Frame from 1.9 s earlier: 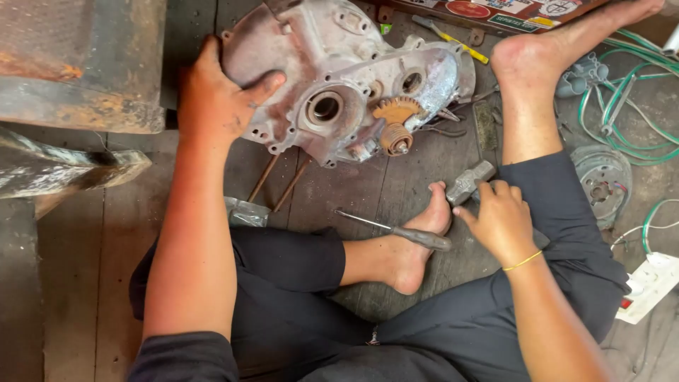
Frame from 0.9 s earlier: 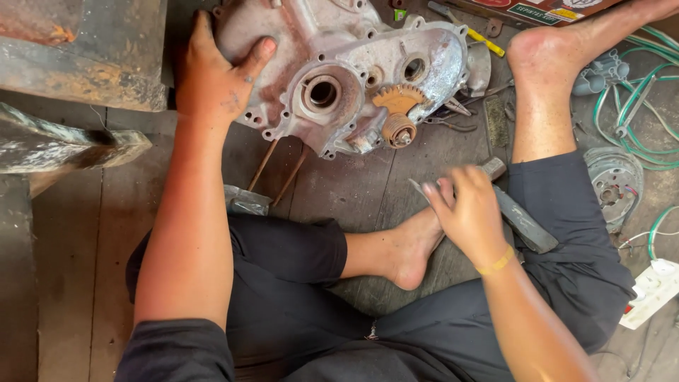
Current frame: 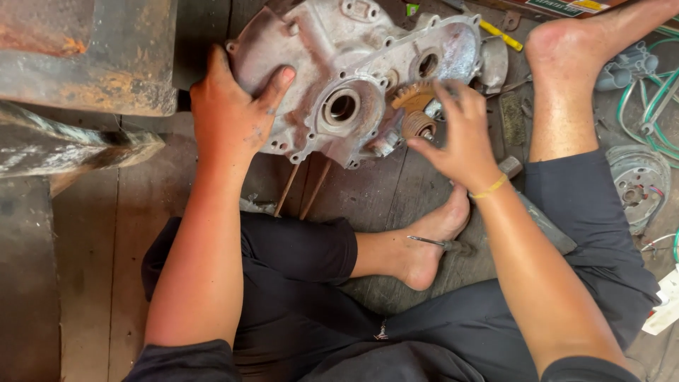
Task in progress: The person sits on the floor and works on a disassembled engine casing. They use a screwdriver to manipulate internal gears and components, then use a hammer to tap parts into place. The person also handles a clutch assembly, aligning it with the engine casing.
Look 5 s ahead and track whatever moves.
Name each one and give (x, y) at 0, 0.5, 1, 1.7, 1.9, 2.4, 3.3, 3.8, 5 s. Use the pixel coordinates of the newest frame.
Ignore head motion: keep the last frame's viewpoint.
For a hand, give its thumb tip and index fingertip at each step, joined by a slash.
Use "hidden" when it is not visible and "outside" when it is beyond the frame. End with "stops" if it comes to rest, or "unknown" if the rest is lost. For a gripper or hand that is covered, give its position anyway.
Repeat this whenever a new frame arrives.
aluminium engine casing: (351, 81) (361, 83) (355, 89) (343, 78) (342, 80) (342, 82) (344, 74) (344, 77) (353, 98)
rusty sector gear with coil spring: (417, 114) (418, 112) (393, 129) (417, 97) (414, 102) (416, 101) (418, 90) (417, 97) (421, 137)
left hand: (295, 72)/(243, 67) (305, 64)/(239, 46) (292, 53)/(241, 49) (277, 43)/(228, 42) (280, 48)/(228, 34) (281, 50)/(233, 50) (275, 51)/(224, 50) (280, 57)/(236, 48) (296, 71)/(248, 78)
right hand: (405, 140)/(434, 81) (423, 134)/(441, 127) (419, 170)/(441, 143) (395, 114)/(439, 119) (397, 117)/(435, 120) (398, 111)/(438, 123) (403, 99)/(434, 113) (400, 106)/(438, 114) (408, 152)/(435, 153)

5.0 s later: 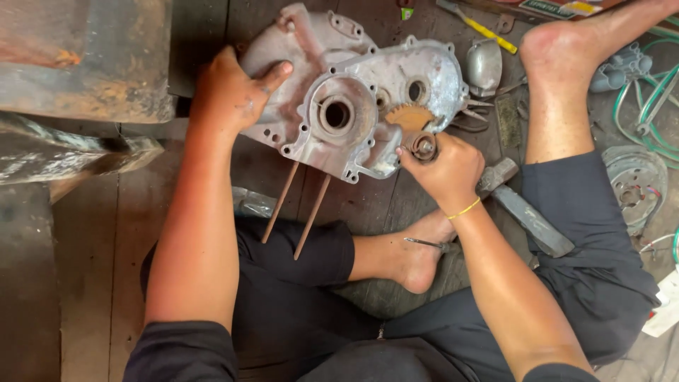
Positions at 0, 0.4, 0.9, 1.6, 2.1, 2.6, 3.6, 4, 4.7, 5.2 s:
aluminium engine casing: (348, 93) (350, 101) (356, 92) (364, 67) stops
flathead screwdriver with grey handle: (440, 246) (440, 246) (440, 246) (442, 241) (453, 227) (317, 194) (309, 153) (317, 149) (308, 123) (367, 98)
rusty sector gear with coil spring: (417, 133) (415, 132) (413, 113) (413, 113) (413, 113) (398, 113) (388, 108) (389, 113) (391, 114) (398, 123)
left hand: (288, 68)/(239, 74) (271, 74)/(229, 70) (264, 93)/(232, 75) (387, 150)/(393, 95) (411, 172)/(411, 109) (320, 204)/(319, 203) (289, 172)/(287, 165) (291, 156)/(294, 151) (333, 117)/(321, 113) (341, 83)/(334, 81)
right hand: (403, 149)/(430, 149) (412, 179)/(438, 170) (456, 137)/(468, 124) (447, 255)/(452, 240) (440, 246)/(435, 225) (369, 138)/(427, 112) (377, 126)/(410, 114) (377, 135)/(411, 121) (382, 139)/(408, 120) (384, 141)/(408, 123)

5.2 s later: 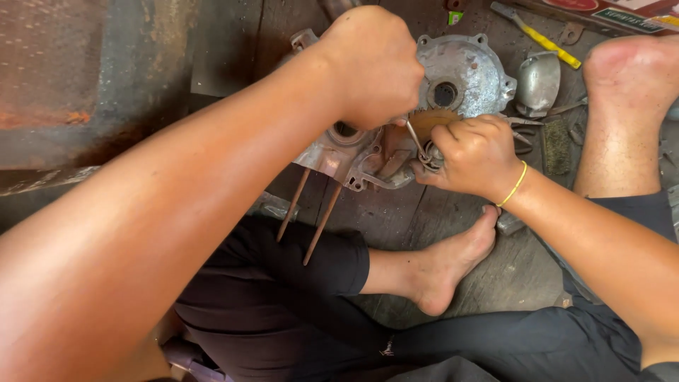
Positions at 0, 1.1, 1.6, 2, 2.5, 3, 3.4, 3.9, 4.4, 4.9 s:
flathead screwdriver with grey handle: (401, 115) (413, 96) (411, 89) (416, 96) (427, 93) (423, 80) (446, 56) (368, 106) (299, 173) (327, 188)
rusty sector gear with coil spring: (433, 141) (431, 156) (432, 155) (425, 149) (425, 142) (425, 142) (425, 133) (439, 116) (430, 100) (439, 99)
left hand: (374, 98)/(366, 95) (391, 132)/(393, 79) (395, 116)/(412, 71) (437, 91)/(432, 69) (441, 91)/(439, 70) (430, 69)/(424, 47) (464, 39)/(455, 22) (366, 37)/(336, 51) (304, 154)/(267, 104) (335, 165)/(319, 112)
right hand: (416, 157)/(444, 141) (412, 170)/(441, 155) (413, 172)/(440, 154) (413, 168)/(436, 145) (413, 162)/(437, 142) (413, 154)/(439, 136) (413, 150)/(437, 111) (424, 127)/(448, 105) (421, 135)/(458, 105) (428, 124)/(462, 97)

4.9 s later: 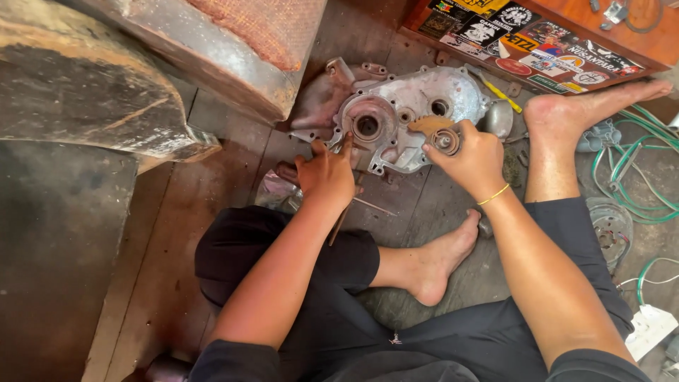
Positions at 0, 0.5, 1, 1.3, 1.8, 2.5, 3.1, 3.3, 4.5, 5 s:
aluminium engine casing: (390, 117) (390, 117) (390, 117) (390, 117) (390, 117) (390, 117) (390, 117) (390, 117) (404, 128) (410, 133)
flathead screwdriver with grey handle: (348, 196) (347, 198) (434, 240) (493, 241) (526, 222) (610, 102) (444, 123) (453, 140) (499, 238) (495, 234)
rusty sector gear with coil spring: (440, 134) (442, 143) (454, 150) (462, 156) (459, 157) (458, 152) (447, 156) (447, 157) (447, 154) (454, 160)
left hand: (359, 177)/(348, 134) (363, 191)/(350, 137) (442, 213)/(440, 208) (463, 188)/(450, 136) (458, 183)/(470, 148) (460, 178)/(468, 142) (454, 178)/(449, 147) (452, 181)/(450, 147) (440, 175)/(438, 145) (447, 182)/(445, 150)
right hand: (430, 151)/(456, 134) (435, 168)/(453, 142) (420, 253)/(426, 241) (494, 253)/(489, 231) (529, 242)/(518, 207) (522, 122)/(546, 129) (400, 60)/(423, 56) unknown

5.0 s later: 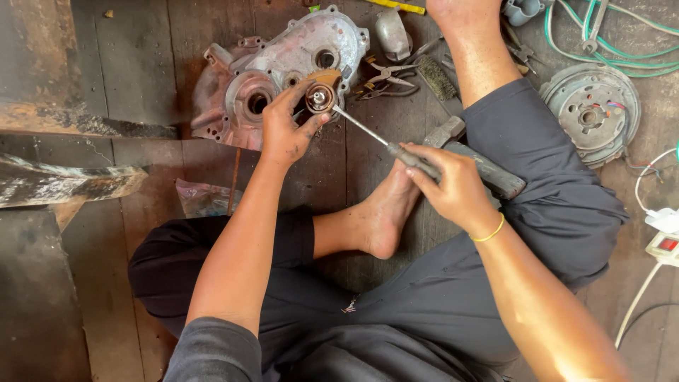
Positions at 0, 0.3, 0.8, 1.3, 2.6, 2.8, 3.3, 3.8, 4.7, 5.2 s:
aluminium engine casing: (280, 82) (276, 84) (271, 82) (276, 79) (271, 84) (267, 81) (263, 82) (265, 78) (247, 66) (272, 75)
flathead screwdriver with grey handle: (396, 151) (388, 162) (386, 159) (392, 165) (366, 141) (351, 124) (359, 175) (354, 176) (341, 149) (341, 152)
rusty sector gear with coil spring: (320, 90) (313, 92) (302, 92) (313, 90) (304, 94) (298, 95) (290, 98) (295, 91) (274, 76) (274, 76)
left hand: (331, 116)/(313, 82) (331, 118)/(314, 83) (333, 118)/(314, 84) (336, 115)/(316, 83) (332, 119)/(313, 85) (332, 121)/(311, 84) (327, 118)/(311, 83) (305, 104)/(309, 76) (292, 109)/(266, 60) (287, 36)/(259, 21)
right hand: (404, 174)/(401, 153) (400, 162)/(388, 165) (391, 178)/(395, 159) (399, 178)/(397, 162) (379, 146)/(396, 146) (370, 128)/(391, 131) (359, 183)/(363, 164) (367, 168)/(347, 165) (335, 158)/(344, 153) (335, 162)/(344, 159)

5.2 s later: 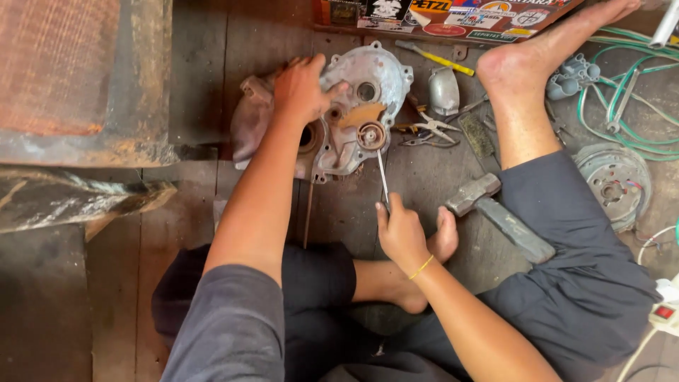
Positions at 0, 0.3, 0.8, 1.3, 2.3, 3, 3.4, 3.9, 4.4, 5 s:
aluminium engine casing: (324, 115) (318, 123) (316, 128) (318, 125) (313, 135) (324, 136) (328, 133) (333, 131) (336, 130) (342, 133)
flathead screwdriver with grey handle: (387, 199) (386, 202) (387, 207) (400, 199) (383, 202) (411, 225) (426, 271) (415, 233) stops
rusty sector gear with coil spring: (367, 125) (367, 125) (367, 125) (367, 125) (368, 153) (374, 159) (377, 157) (374, 143) (381, 148) (380, 152)
left hand: (346, 83)/(320, 65) (340, 78)/(317, 83) (334, 82)/(312, 93) (333, 82)/(319, 68) (378, 174)/(366, 142) (383, 182)/(377, 153) (380, 184)/(376, 149) (345, 135)/(310, 98) (343, 132)/(314, 94) (347, 134)/(317, 98)
right hand: (379, 208)/(387, 205) (380, 210)/(389, 209) (380, 208)/(382, 218) (390, 196)/(401, 206) (380, 196)/(381, 218) (398, 218)/(399, 240) (411, 269)/(411, 272) (368, 167)/(395, 150) (377, 173)/(403, 153) (390, 182)/(397, 146)

